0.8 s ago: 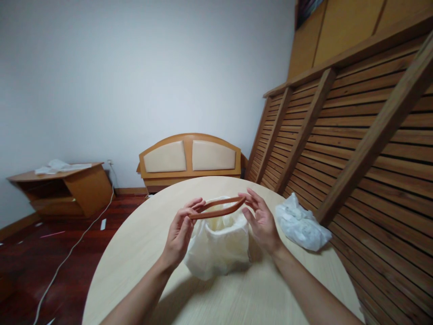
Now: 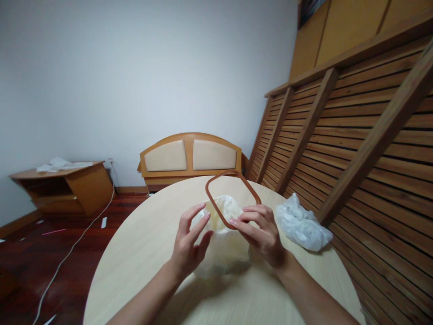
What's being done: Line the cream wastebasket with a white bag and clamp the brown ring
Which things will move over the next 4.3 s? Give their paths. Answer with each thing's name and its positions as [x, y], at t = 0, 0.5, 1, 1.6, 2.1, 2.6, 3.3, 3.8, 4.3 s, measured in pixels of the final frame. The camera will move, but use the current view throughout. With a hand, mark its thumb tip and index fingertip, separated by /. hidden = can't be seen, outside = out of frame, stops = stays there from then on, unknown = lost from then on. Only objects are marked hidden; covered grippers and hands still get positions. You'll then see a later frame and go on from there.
brown plastic ring: [233, 200] [229, 209] [215, 199] [223, 207] [224, 211] stops
left hand: [208, 230]/[209, 215] [211, 232]/[220, 227] [199, 217]/[205, 212] [206, 225]/[216, 219] [206, 229]/[218, 223] [206, 230]/[217, 225] [207, 231]/[217, 224] [203, 224]/[210, 214] [202, 218]/[202, 203]
right hand: [239, 225]/[230, 221] [230, 236]/[220, 234] [241, 221]/[235, 201] [242, 221]/[237, 200] [244, 225]/[237, 204] [243, 226]/[236, 210] [243, 226]/[235, 214] [245, 223]/[235, 214] [245, 223]/[235, 213]

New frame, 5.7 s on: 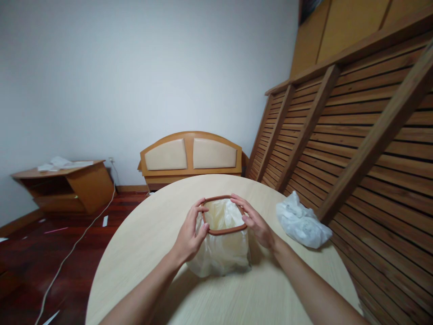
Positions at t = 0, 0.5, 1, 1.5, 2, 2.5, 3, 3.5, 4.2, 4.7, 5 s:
brown plastic ring: [225, 215] [225, 216] [227, 220] [237, 237] [231, 241] [225, 246] [221, 240] [210, 229] [194, 212] [202, 214] [208, 214]
white plastic bag: [221, 244] [222, 245] [223, 249] [205, 221] [212, 208] [215, 208] [217, 208] [217, 232] [214, 227] [217, 229] [216, 233]
cream wastebasket: [225, 237] [225, 238] [226, 240] [229, 236] [226, 236] [222, 237] [220, 233] [213, 228] [205, 220] [210, 221] [213, 222]
left hand: [208, 223]/[209, 211] [210, 225]/[210, 211] [216, 235]/[214, 218] [241, 267]/[231, 250] [214, 231]/[223, 217] [212, 227]/[219, 219] [204, 227]/[214, 209] [194, 214]/[202, 208] [188, 210]/[191, 211] [192, 213]/[194, 217] [198, 210]/[200, 215]
right hand: [242, 216]/[231, 201] [242, 216]/[232, 198] [245, 218]/[232, 197] [236, 215]/[231, 203] [238, 219]/[227, 213] [236, 226]/[219, 217] [237, 228]/[220, 213] [231, 219]/[225, 205] [238, 209]/[239, 201] [229, 223]/[230, 198] [226, 228]/[220, 214]

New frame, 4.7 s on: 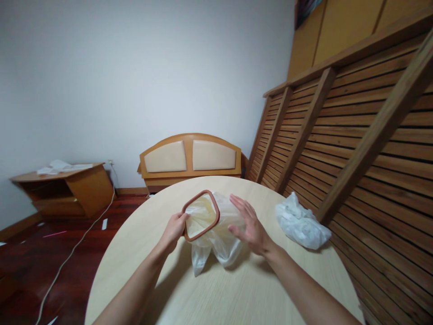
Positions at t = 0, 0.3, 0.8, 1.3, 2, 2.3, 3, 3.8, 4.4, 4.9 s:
brown plastic ring: [201, 216] [207, 216] [219, 205] [206, 198] [192, 196] [198, 198] [217, 200] [232, 197] [247, 190] [255, 180]
white plastic bag: [216, 231] [215, 235] [223, 232] [215, 224] [204, 217] [208, 220] [218, 225] [227, 223] [237, 210] [243, 196]
cream wastebasket: [209, 223] [211, 224] [220, 223] [211, 218] [199, 213] [203, 215] [218, 218] [231, 215] [245, 205] [252, 192]
left hand: [191, 215]/[193, 220] [197, 213]/[199, 217] [211, 228]/[212, 211] [200, 219]/[198, 214] [190, 213]/[186, 211] [193, 215]/[190, 211] [207, 227]/[200, 203] [214, 234]/[206, 214] [215, 241]/[211, 227] [214, 239]/[213, 229]
right hand: [228, 225]/[229, 199] [225, 230]/[218, 216] [232, 215]/[229, 212] [226, 235]/[227, 209] [228, 235]/[226, 238] [229, 231]/[226, 229] [230, 223]/[227, 206] [236, 212]/[242, 204] [243, 202]/[251, 196] [251, 188]/[259, 184]

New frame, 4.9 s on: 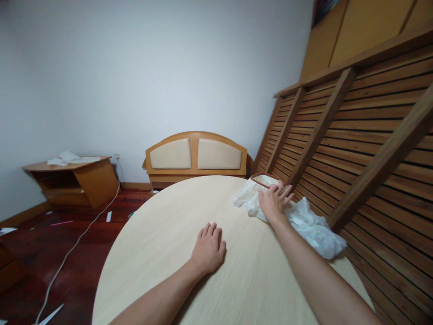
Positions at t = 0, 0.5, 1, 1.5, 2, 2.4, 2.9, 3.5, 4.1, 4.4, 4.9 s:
brown plastic ring: [267, 182] [269, 179] [271, 180] [272, 179] [272, 179] [272, 179] [272, 179] [264, 180] [229, 207] [229, 213] [238, 226]
white plastic bag: [253, 199] [255, 193] [256, 194] [264, 196] [264, 196] [264, 196] [264, 196] [256, 193] [224, 235] [222, 243] [209, 231]
cream wastebasket: [262, 195] [264, 190] [267, 192] [271, 193] [271, 193] [271, 193] [271, 193] [261, 191] [228, 225] [226, 228] [221, 226]
left hand: [223, 241]/[222, 230] [224, 239]/[223, 230] [224, 241]/[224, 231] [229, 249]/[229, 233] [229, 250]/[230, 234] [232, 246]/[230, 227] [229, 241]/[231, 229] [229, 240]/[231, 228] [220, 231]/[206, 195] [226, 236]/[212, 199] [227, 244]/[228, 212]
right hand: [262, 191]/[270, 188] [265, 186]/[272, 181] [261, 188]/[264, 178] [235, 245]/[232, 227] [234, 254]/[230, 232] [233, 249]/[229, 231] [248, 219]/[244, 209] [263, 190]/[264, 188] [239, 222]/[243, 217] [236, 235]/[239, 219] [230, 231]/[243, 200]

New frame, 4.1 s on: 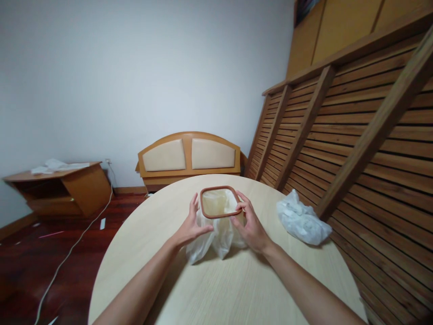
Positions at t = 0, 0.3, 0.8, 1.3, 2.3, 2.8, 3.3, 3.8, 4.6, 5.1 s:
brown plastic ring: [221, 202] [220, 208] [230, 219] [231, 222] [231, 219] [232, 216] [245, 214] [252, 222] stops
white plastic bag: [216, 229] [216, 237] [203, 227] [203, 228] [201, 226] [200, 225] [199, 224] [203, 222] [205, 219] [203, 209]
cream wastebasket: [221, 219] [219, 222] [214, 221] [215, 222] [213, 218] [212, 217] [202, 209] [205, 210] [203, 210] [202, 215]
left hand: [214, 226]/[199, 193] [219, 230]/[204, 195] [221, 238]/[220, 208] [222, 241]/[223, 212] [219, 238]/[218, 207] [219, 236]/[215, 204] [206, 218]/[193, 192] [208, 215]/[190, 191] [205, 210]/[186, 188] [220, 227]/[221, 213]
right hand: [231, 215]/[235, 211] [229, 228]/[230, 213] [223, 225]/[234, 195] [223, 228]/[233, 198] [226, 223]/[235, 196] [227, 221]/[236, 194] [236, 216]/[245, 192] [239, 225]/[246, 210] [233, 230]/[229, 225] [234, 225]/[228, 225]

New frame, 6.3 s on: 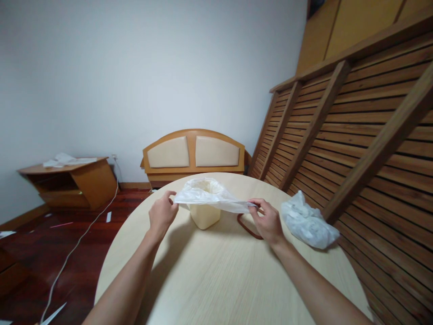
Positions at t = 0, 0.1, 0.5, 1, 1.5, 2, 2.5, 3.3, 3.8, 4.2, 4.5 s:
white plastic bag: [208, 195] [208, 195] [208, 193] [226, 204] [234, 202] [235, 192] [232, 197] [226, 204] [224, 209] [219, 211] [226, 215]
cream wastebasket: [205, 213] [205, 213] [205, 213] [205, 213] [205, 213] [197, 208] [190, 194] stops
left hand: [175, 202]/[176, 195] [174, 202]/[178, 196] [181, 195]/[184, 184] [207, 226]/[219, 208] [205, 220]/[215, 205] [198, 206]/[207, 198] [204, 211]/[204, 212] [189, 197]/[188, 195] [183, 201]/[183, 198] [192, 206]/[194, 204] [213, 226]/[215, 215]
right hand: [250, 204]/[247, 203] [249, 204]/[247, 205] [250, 201]/[246, 204] [256, 201]/[248, 193] [273, 192]/[272, 183] [285, 190]/[285, 183] [276, 194]/[284, 190] [258, 207]/[257, 204] [267, 205]/[269, 192] [236, 218]/[238, 205] [256, 204]/[251, 203]

